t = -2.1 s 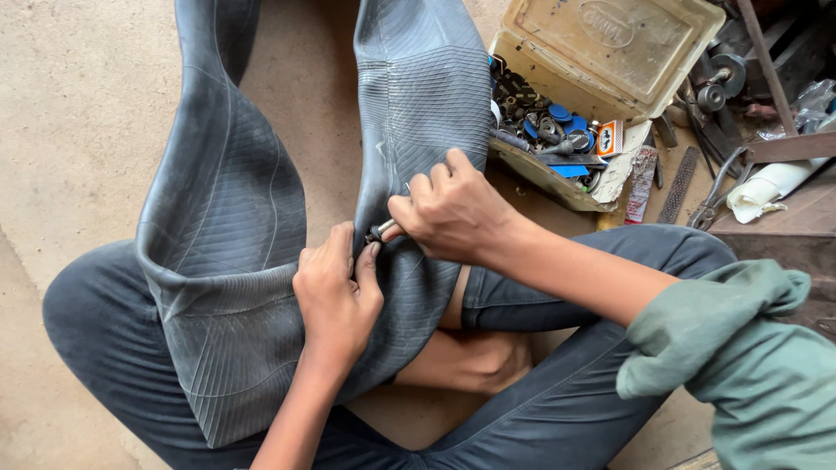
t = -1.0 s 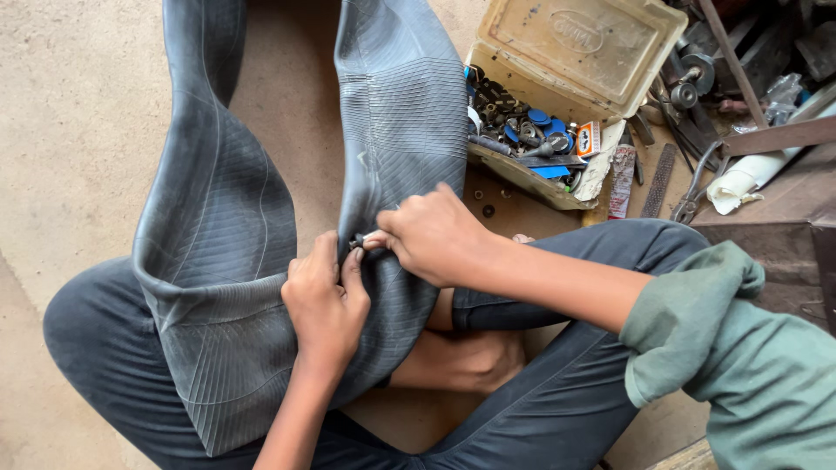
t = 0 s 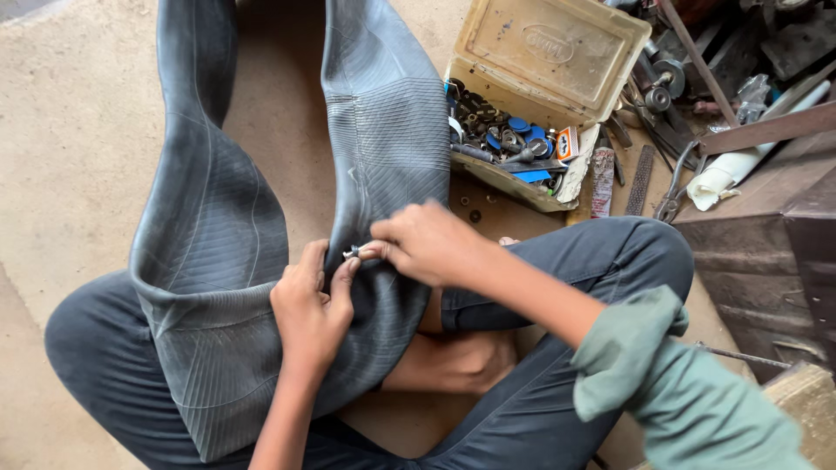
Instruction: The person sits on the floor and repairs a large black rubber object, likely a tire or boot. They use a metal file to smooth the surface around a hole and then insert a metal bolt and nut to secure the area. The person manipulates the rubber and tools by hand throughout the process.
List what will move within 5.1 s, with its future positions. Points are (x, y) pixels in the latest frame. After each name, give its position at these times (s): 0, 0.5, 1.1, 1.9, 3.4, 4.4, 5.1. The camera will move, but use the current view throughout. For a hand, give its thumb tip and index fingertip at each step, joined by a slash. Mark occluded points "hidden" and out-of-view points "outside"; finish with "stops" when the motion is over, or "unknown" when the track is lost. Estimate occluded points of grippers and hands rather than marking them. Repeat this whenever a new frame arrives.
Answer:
large black rubber inner tube: (359, 196) (357, 192) (361, 186) (364, 182) (357, 192) (359, 187) (343, 179)
left hand: (349, 260)/(334, 248) (346, 262)/(334, 249) (339, 261)/(329, 246) (339, 247)/(330, 239) (338, 252)/(332, 245) (341, 244)/(333, 244) (322, 236)/(319, 241)
right hand: (367, 250)/(388, 249) (366, 250)/(390, 251) (356, 251)/(376, 266) (356, 241)/(372, 254) (354, 247)/(365, 246) (367, 272)/(382, 244) (374, 256)/(374, 255)

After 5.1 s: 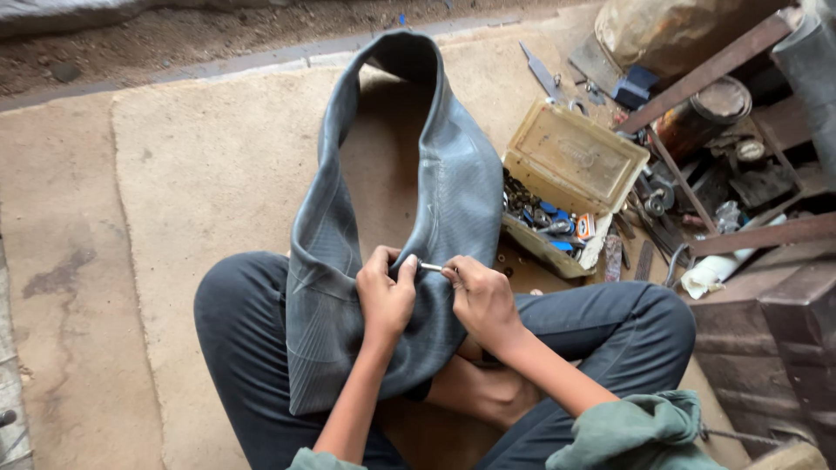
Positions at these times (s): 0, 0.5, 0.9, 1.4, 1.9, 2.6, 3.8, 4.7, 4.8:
large black rubber inner tube: (435, 215) (437, 220) (438, 218) (443, 217) (444, 217) (443, 246) (448, 273) (440, 272) (437, 270)
bolt-like metal valve stem: (434, 268) (436, 271) (431, 270) (433, 265) (471, 261) (464, 305) (456, 328) stops
left hand: (410, 255)/(404, 260) (416, 260)/(407, 267) (415, 259)/(406, 265) (416, 260)/(415, 258) (415, 265)/(406, 267) (442, 327)/(429, 317) (450, 339)/(429, 318) (447, 338)/(426, 324) (445, 333)/(426, 323)
right hand: (450, 271)/(449, 272) (448, 262)/(444, 282) (431, 271)/(443, 269) (436, 270)/(444, 272) (474, 264)/(472, 285) (471, 310)/(478, 312) (463, 338)/(475, 334) (465, 334)/(465, 316) (459, 330)/(471, 322)

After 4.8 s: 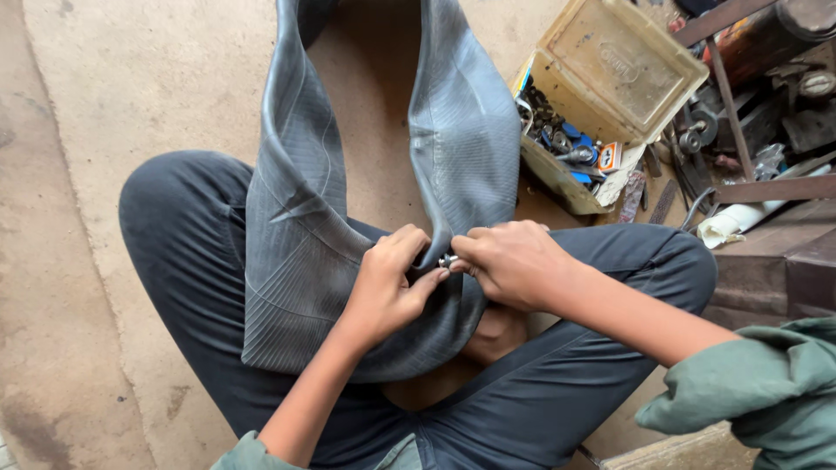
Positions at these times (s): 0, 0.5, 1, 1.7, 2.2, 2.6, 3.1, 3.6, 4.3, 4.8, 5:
large black rubber inner tube: (441, 196) (443, 187) (438, 178) (436, 183) (446, 193) (444, 189) (448, 185) (447, 184) (454, 180) (454, 190) (457, 191)
bolt-like metal valve stem: (451, 260) (452, 257) (443, 251) (433, 251) (453, 258) (457, 253) (446, 250) (444, 252) (439, 248) (432, 249) (433, 247)
left hand: (442, 271)/(422, 257) (438, 262)/(425, 247) (429, 259)/(421, 251) (422, 259)/(416, 255) (447, 288)/(419, 263) (437, 272)/(419, 267) (432, 264)/(421, 259) (452, 278)/(416, 261) (432, 251)/(431, 223) (425, 257)/(424, 231) (426, 254)/(425, 227)
right hand: (459, 268)/(472, 260) (454, 258)/(471, 257) (445, 255)/(470, 247) (435, 252)/(447, 264) (455, 267)/(474, 250) (467, 261)/(480, 245) (449, 258)/(466, 249) (452, 258)/(467, 240) (444, 247)/(455, 255) (431, 250)/(441, 263) (427, 245)/(438, 267)

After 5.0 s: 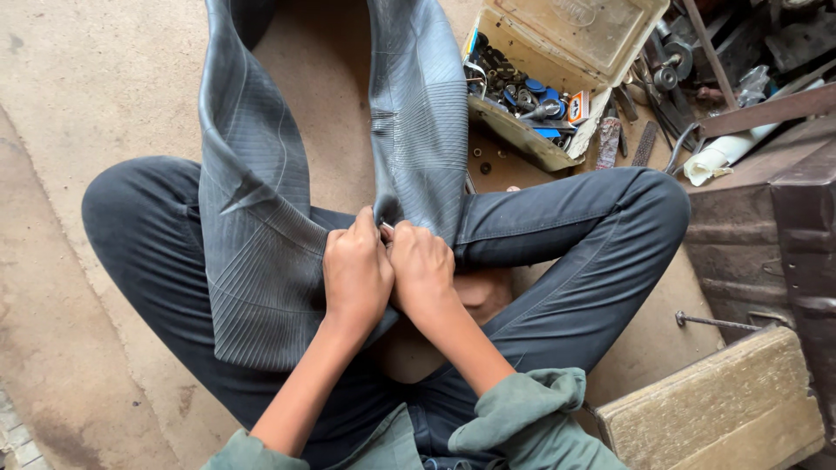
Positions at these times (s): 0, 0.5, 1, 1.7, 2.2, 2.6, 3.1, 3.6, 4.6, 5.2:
large black rubber inner tube: (395, 170) (391, 165) (389, 165) (388, 160) (379, 170) (381, 166) (378, 166) (371, 167) stops
bolt-like metal valve stem: (389, 228) (391, 224) (414, 233) (408, 236) (423, 214) (419, 216) (399, 233) (384, 245) (373, 240) (367, 233)
left hand: (375, 236)/(370, 210) (381, 230)/(374, 217) (399, 242)/(400, 207) (394, 244)/(396, 220) (405, 269)/(362, 194) (378, 229)/(358, 221) (373, 252)/(362, 226) (363, 250)/(350, 230) (352, 247)/(347, 224) (357, 243)/(350, 230)
right hand: (383, 228)/(399, 247) (393, 227)/(409, 245) (418, 241)/(422, 237) (410, 238)/(420, 236) (420, 219)/(421, 205) (417, 223)/(417, 210) (399, 240)/(400, 232) (387, 250)/(395, 240) (377, 241)/(386, 239) (382, 230)/(381, 223)

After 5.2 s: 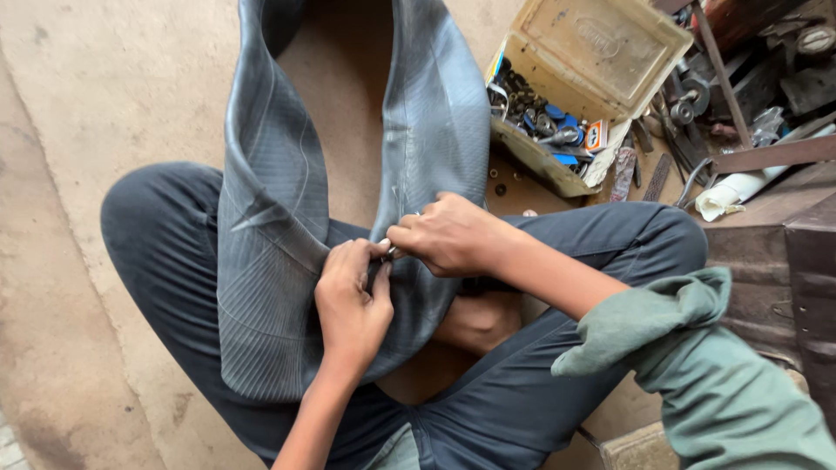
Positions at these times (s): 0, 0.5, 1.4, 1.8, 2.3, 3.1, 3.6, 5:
bolt-like metal valve stem: (393, 252) (391, 252) (397, 253) (392, 241) (389, 241) (396, 242) (444, 229) (408, 256)
left hand: (386, 263)/(381, 250) (379, 261)/(357, 225) (386, 266)/(362, 226) (382, 253)/(368, 223) (382, 254)/(366, 220) (382, 256)/(369, 225) (400, 265)/(383, 225) (393, 270)/(379, 241)
right hand: (408, 250)/(408, 242) (391, 249)/(405, 249) (398, 248)/(410, 244) (402, 251)/(408, 240) (404, 237)/(395, 229) (395, 248)/(401, 249) (444, 233)/(441, 235) (427, 261)/(409, 248)

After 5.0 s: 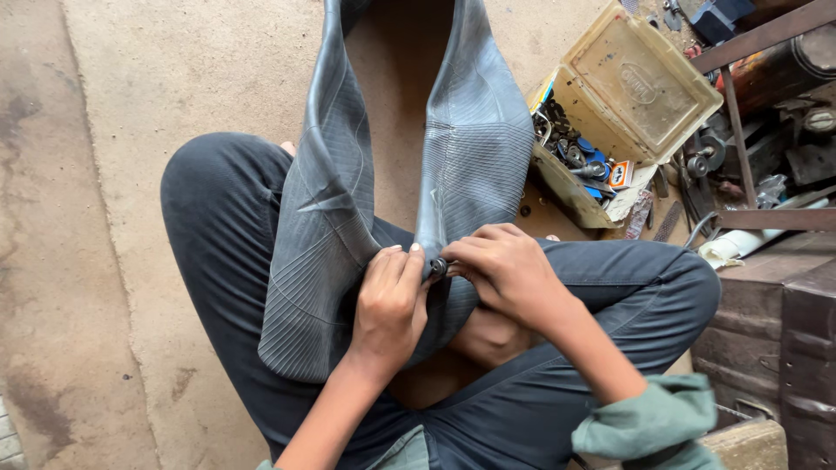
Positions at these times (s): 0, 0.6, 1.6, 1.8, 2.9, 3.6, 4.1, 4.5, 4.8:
large black rubber inner tube: (440, 192) (431, 190) (429, 194) (431, 195) (447, 216) (452, 204) (458, 204) (456, 198) (455, 193)
bolt-like metal valve stem: (445, 265) (440, 260) (435, 264) (435, 265) (444, 305) (441, 295) (444, 298) (441, 296) (438, 293)
left hand: (427, 276)/(420, 246) (420, 268)/(418, 241) (412, 278)/(415, 239) (418, 273)/(414, 241) (431, 325)/(421, 291) (416, 299)/(414, 267) (422, 301)/(414, 263) (417, 297)/(404, 263) (417, 294)/(401, 263)
right hand: (462, 273)/(448, 257) (445, 270)/(447, 262) (434, 270)/(446, 267) (437, 267)/(444, 261) (445, 314)/(449, 315) (442, 293)/(448, 294) stops

